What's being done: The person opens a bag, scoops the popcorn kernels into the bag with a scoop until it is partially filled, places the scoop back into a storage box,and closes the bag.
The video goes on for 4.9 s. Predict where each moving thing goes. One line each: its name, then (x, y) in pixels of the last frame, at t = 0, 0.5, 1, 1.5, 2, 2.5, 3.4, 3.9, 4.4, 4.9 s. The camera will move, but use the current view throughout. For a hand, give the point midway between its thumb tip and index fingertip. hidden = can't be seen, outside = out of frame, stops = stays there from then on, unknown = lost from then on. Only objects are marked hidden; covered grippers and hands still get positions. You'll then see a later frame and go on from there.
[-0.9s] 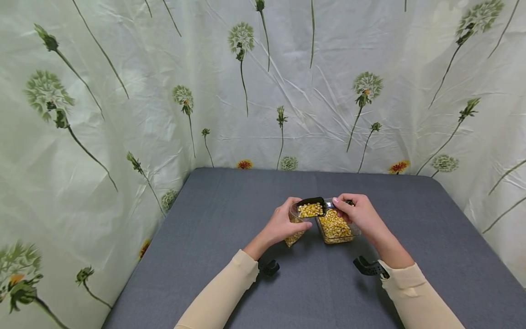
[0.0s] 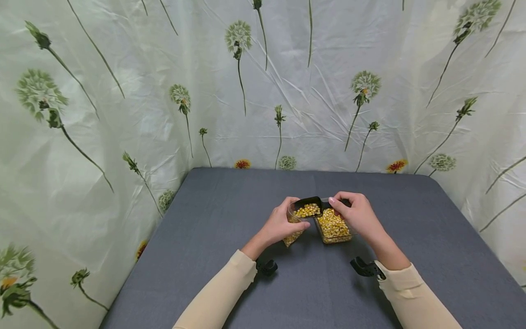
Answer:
black scoop: (315, 206) (316, 205) (318, 206) (316, 206) (318, 207) (315, 209) (338, 208) (343, 217) stops
right hand: (329, 206) (328, 205) (326, 204) (321, 205) (321, 206) (321, 206) (346, 201) (349, 212) stops

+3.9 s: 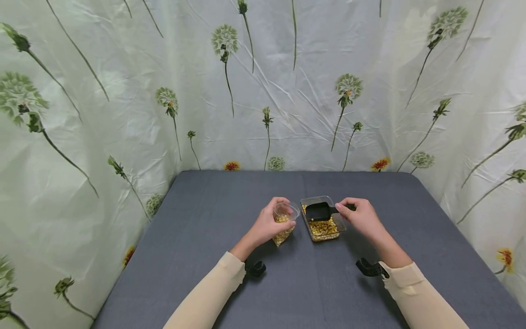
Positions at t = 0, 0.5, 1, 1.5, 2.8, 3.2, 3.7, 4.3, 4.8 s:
left hand: (291, 214) (290, 214) (291, 214) (289, 213) (285, 205) (285, 205) (283, 205) (273, 203) (274, 212)
right hand: (336, 209) (337, 208) (338, 208) (331, 200) (291, 229) (292, 229) (294, 228) (295, 222) (300, 216)

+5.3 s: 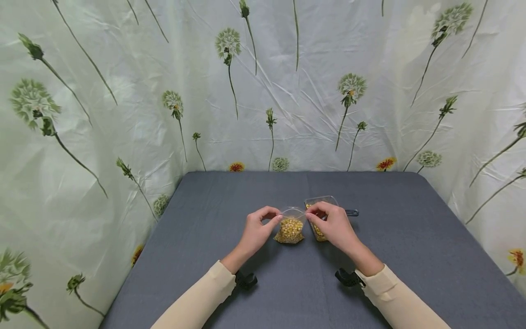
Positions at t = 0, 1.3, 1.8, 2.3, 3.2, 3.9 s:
left hand: (280, 218) (283, 217) (283, 217) (283, 217) (290, 219) (293, 221)
right hand: (305, 216) (301, 218) (301, 218) (296, 218) stops

